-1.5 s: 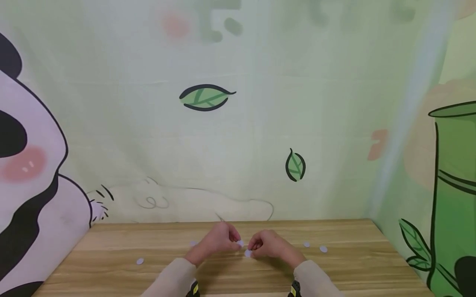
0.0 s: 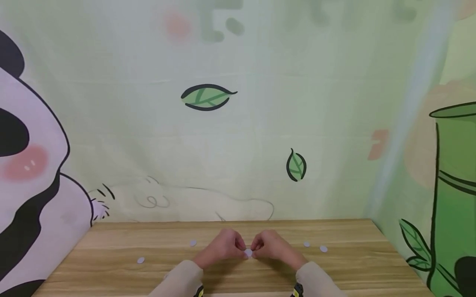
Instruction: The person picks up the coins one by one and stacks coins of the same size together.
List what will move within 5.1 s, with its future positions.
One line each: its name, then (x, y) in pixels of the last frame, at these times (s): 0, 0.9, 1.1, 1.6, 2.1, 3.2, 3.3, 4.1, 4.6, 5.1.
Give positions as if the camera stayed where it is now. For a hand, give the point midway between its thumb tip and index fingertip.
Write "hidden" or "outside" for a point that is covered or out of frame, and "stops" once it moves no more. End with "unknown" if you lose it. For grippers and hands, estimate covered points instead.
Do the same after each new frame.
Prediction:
right hand: (249, 245) (249, 245) (248, 245) (253, 241) (283, 232) (315, 242) stops

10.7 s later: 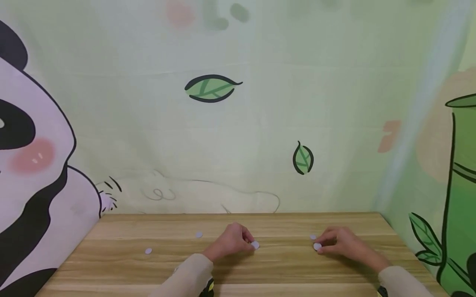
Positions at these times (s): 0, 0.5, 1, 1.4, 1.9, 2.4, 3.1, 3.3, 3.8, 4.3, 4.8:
small white coin: (317, 246) (303, 246) (298, 246) (291, 245) (279, 245) (270, 246) stops
right hand: (307, 239) (294, 240) (289, 239) (284, 238) (272, 238) (264, 239) stops

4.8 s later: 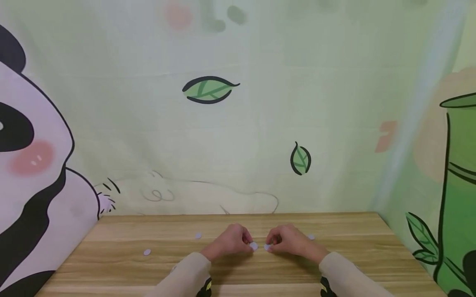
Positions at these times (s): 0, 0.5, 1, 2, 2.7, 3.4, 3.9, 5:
left hand: (249, 240) (237, 225) (206, 215) (198, 229) (199, 230) (199, 230) (201, 230) (206, 226)

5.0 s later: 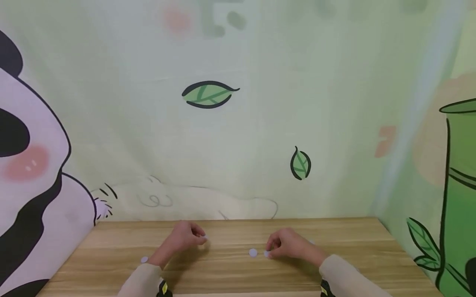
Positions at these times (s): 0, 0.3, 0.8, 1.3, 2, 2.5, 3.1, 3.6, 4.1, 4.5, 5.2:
small white coin: (205, 238) (208, 238) (217, 239) (222, 239) (236, 242) (244, 244) (252, 247) (255, 247) (262, 249) (266, 250) (267, 252)
left hand: (205, 231) (207, 232) (215, 233) (222, 233) (234, 236) (241, 239) (249, 240) (251, 241) (256, 242) (259, 244) (260, 244)

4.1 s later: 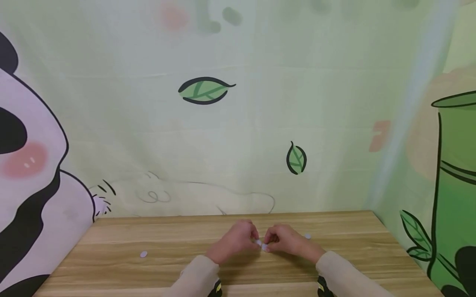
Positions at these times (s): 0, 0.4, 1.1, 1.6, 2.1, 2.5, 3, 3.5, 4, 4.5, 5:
right hand: (261, 238) (262, 239) (264, 239) (263, 238) (263, 239) (263, 239) (266, 237) (294, 225) (301, 229) stops

